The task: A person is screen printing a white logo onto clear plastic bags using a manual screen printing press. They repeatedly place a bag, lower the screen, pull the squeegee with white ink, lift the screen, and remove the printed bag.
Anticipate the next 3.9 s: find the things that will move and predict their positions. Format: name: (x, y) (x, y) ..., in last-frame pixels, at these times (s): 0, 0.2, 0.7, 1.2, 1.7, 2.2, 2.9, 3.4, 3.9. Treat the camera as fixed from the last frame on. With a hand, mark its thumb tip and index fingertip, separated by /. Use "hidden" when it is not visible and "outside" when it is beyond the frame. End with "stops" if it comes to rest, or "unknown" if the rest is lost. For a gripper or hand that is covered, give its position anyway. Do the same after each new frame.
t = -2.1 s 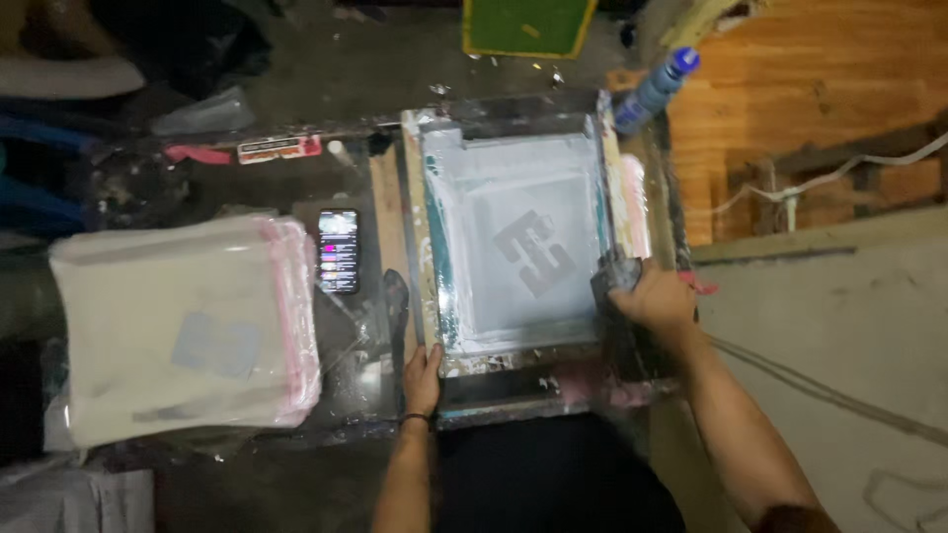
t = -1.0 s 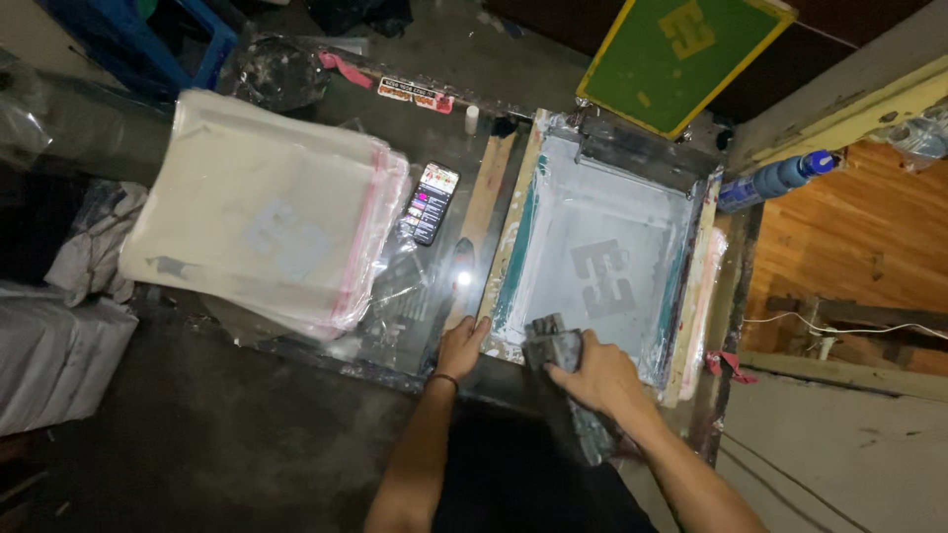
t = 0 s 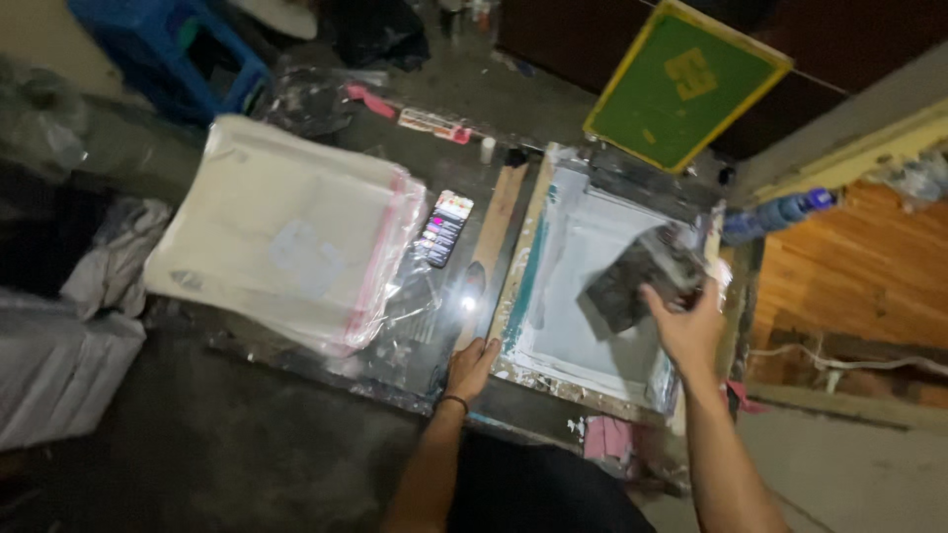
dark rectangular weight block: (646, 278) (754, 352) (780, 481) (749, 475) stops
wooden screen printing frame: (607, 284) (613, 289) (604, 288) (609, 294) (615, 283) (615, 283) (689, 196) (717, 151) (685, 197)
dark squeegee: (647, 184) (647, 184) (647, 184) (647, 184) (655, 188) (638, 311) (807, 193) (850, 88) (812, 161)
clear plastic bag: hidden hidden hidden hidden hidden hidden (623, 336) (634, 305) (388, 289)
left hand: (498, 341)/(487, 360) (498, 346)/(486, 366) (490, 342)/(489, 359) (494, 345)/(498, 359) (503, 345)/(499, 362) (495, 343)/(497, 346) (539, 357)/(539, 346) (588, 329)/(586, 324) (294, 320)/(308, 309)
right hand: (645, 285)/(687, 281) (748, 364)/(794, 364) (759, 483)/(784, 506) (890, 474)/(937, 492) (666, 196)/(660, 165) (637, 330)/(636, 303) (813, 234)/(836, 181) (863, 125)/(882, 86) (821, 221)/(842, 169)

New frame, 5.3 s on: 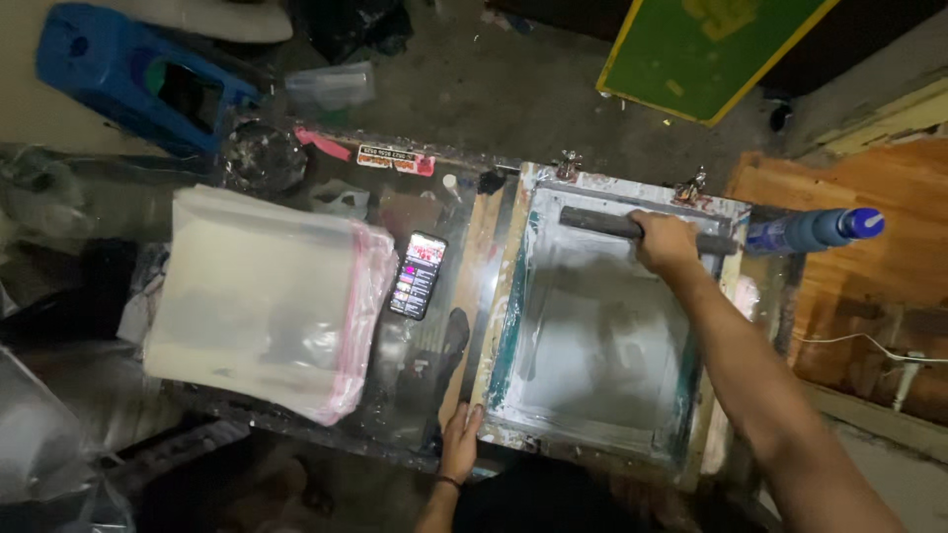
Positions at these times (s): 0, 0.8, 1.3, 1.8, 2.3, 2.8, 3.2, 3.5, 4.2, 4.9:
wooden screen printing frame: (610, 326) (608, 322) (610, 317) (608, 316) (594, 326) (604, 316) (608, 322) (602, 339) (653, 289) (650, 283)
dark squeegee: (649, 231) (651, 226) (640, 223) (650, 243) (594, 416) (619, 335) (622, 313) (618, 421) (856, 238) (866, 218)
clear plastic bag: hidden hidden hidden hidden hidden hidden hidden hidden (614, 369) (420, 338)
left hand: (477, 407)/(482, 419) (479, 406)/(479, 419) (478, 405)/(478, 415) (481, 404)/(479, 400) (478, 407)/(479, 420) (477, 409)/(474, 421) (476, 418)/(481, 414) (462, 419)/(475, 415) (529, 384)/(523, 392) (329, 381)/(334, 355)
right hand: (638, 240)/(631, 220) (650, 238)/(636, 209) (637, 234)/(624, 199) (648, 243)/(646, 233) (596, 423)/(589, 406) (607, 346)/(611, 321) (607, 335)/(614, 303) (624, 440)/(624, 411) (816, 222)/(930, 278) (859, 251)/outside

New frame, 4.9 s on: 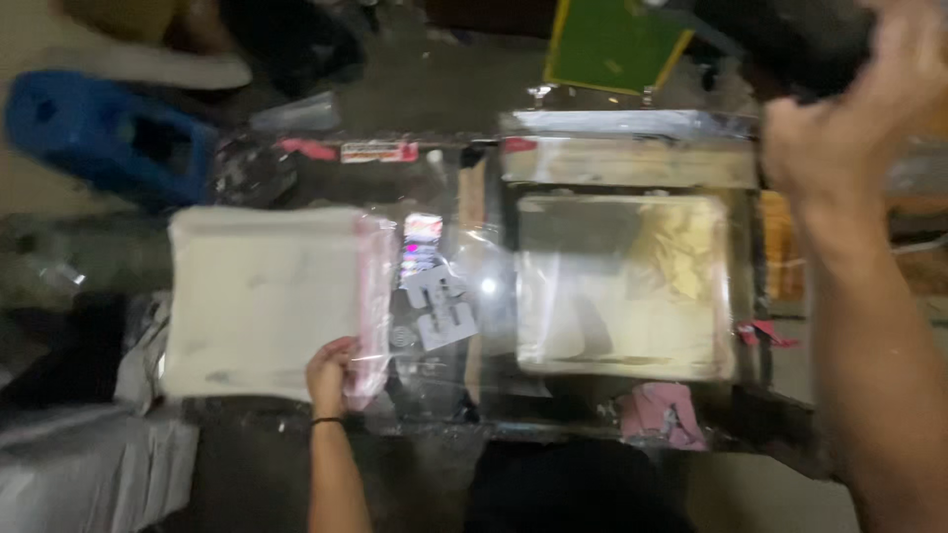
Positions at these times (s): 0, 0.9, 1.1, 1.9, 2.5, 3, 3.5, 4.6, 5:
wooden screen printing frame: (634, 151) (601, 258) (598, 257) (592, 256) (595, 245) (604, 248) (641, 144) (617, 209) (604, 252)
dark squeegee: (785, 37) (640, 206) (620, 193) (610, 340) (609, 268) (684, 320) (755, 30) (702, 186) (631, 203)
clear plastic bag: (430, 311) (330, 338) (330, 338) (330, 338) (330, 338) (330, 338) (330, 338) hidden hidden
clear plastic bag: (622, 286) hidden hidden hidden hidden hidden (610, 284) (320, 336) (320, 336)
left hand: (351, 364)/(351, 339) (493, 347)/(490, 372) (494, 346)/(491, 371) (490, 353)/(492, 370) (489, 344)/(492, 362) (531, 354)/(521, 326) (536, 331)/(536, 335) (405, 340)/(388, 325) (493, 354)/(494, 371)
right hand: (788, 70)/(854, 16) (639, 224)/(656, 200) (607, 208)/(620, 184) (611, 342)/(606, 334) (602, 265)/(600, 261) (675, 305)/(698, 294) (801, 140)/(800, 141) (702, 192)/(740, 168) (613, 218)/(631, 196)

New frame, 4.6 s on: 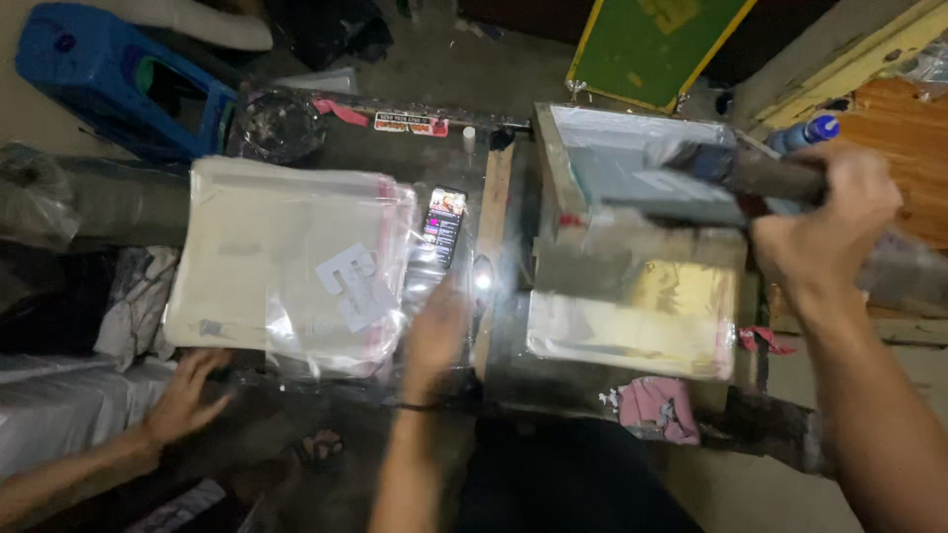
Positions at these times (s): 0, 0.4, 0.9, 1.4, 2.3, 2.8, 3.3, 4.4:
wooden screen printing frame: (674, 190) (632, 244) (621, 244) (617, 244) (655, 234) (672, 133) (685, 104) (624, 234)
dark squeegee: (763, 173) (662, 200) (631, 281) (628, 320) (678, 312) (796, 109) outside (655, 204)
clear plastic bag: (631, 303) hidden hidden hidden hidden (625, 289) (603, 277) (337, 278)
left hand: (444, 299)/(426, 285) (515, 330)/(513, 348) (511, 321)/(502, 317) (510, 337)/(510, 356) (523, 326)/(521, 304) (562, 310)/(549, 311) (479, 301)/(486, 282) (511, 316)/(504, 339)
right hand: (761, 180)/(804, 158) (643, 212)/(663, 194) (626, 285)/(628, 274) (622, 325)/(622, 310) (693, 311)/(708, 293) (801, 94)/(845, 84) (784, 24)/outside (639, 218)/(660, 198)

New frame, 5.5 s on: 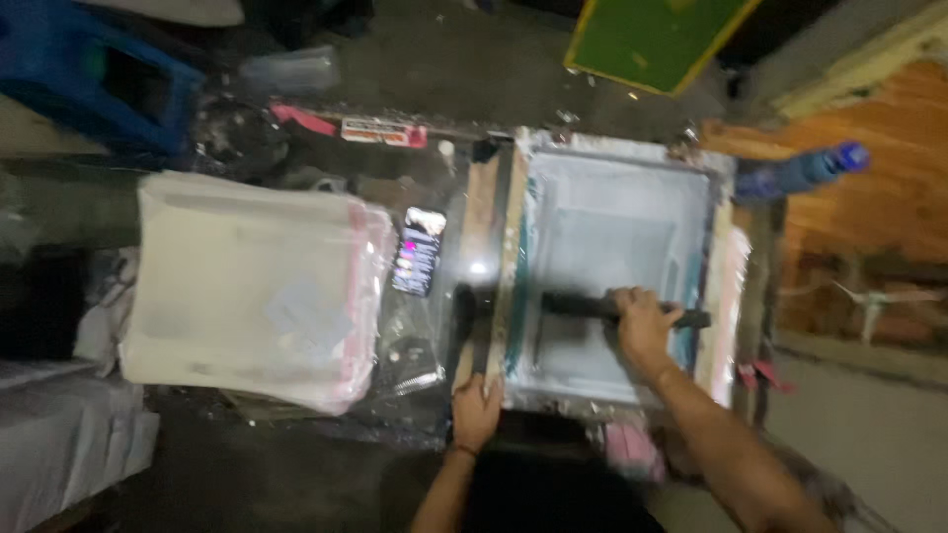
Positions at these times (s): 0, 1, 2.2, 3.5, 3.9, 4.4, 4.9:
wooden screen printing frame: (615, 277) (664, 305) (707, 156) (670, 218) (678, 270) (617, 281) (615, 280)
dark squeegee: (627, 309) (722, 360) (870, 39) (836, 150) (766, 259) (659, 236) (637, 306)
clear plastic bag: hidden (621, 412) (578, 319) (362, 312) (315, 329) (315, 329) hidden
left hand: (498, 374)/(488, 381) (555, 389)/(540, 359) (471, 337)/(472, 328) (263, 390)/(265, 352) (276, 388)/(222, 378) (487, 374)/(487, 397) (489, 371)/(495, 376)
right hand: (625, 313)/(615, 297) (727, 345)/(747, 339) (836, 79)/outside (830, 168)/(881, 172) (763, 253)/(802, 261) (639, 246)/(645, 228) (621, 316)/(617, 298)

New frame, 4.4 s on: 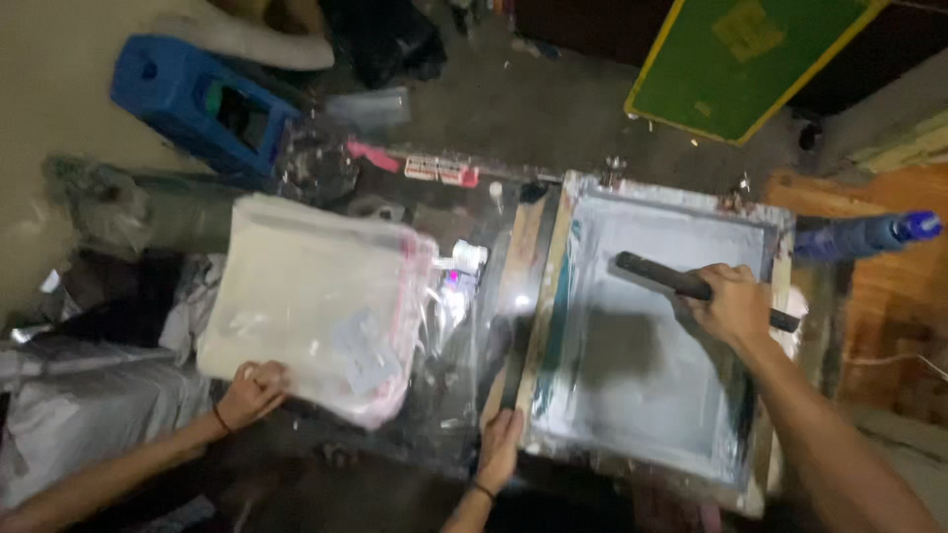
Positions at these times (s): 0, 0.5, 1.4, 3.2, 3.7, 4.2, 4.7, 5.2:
wooden screen printing frame: (659, 333) (656, 331) (655, 315) hidden hidden (667, 331) (649, 322) (630, 327)
dark squeegee: (705, 292) (679, 361) (683, 276) hidden hidden (762, 300) (688, 255) (636, 424)
clear plastic bag: hidden hidden hidden (674, 352) (403, 331) (355, 312) stops
left hand: (519, 412)/(516, 434) (520, 409)/(527, 414) (522, 415)/(523, 413) (546, 370)/(556, 339) (338, 391)/(329, 356) (526, 403)/(542, 391) (529, 403)/(513, 422) (511, 394)/(508, 378)
right hand: (683, 300)/(691, 282) (661, 370)/(658, 350) (669, 291)/(671, 280) unknown

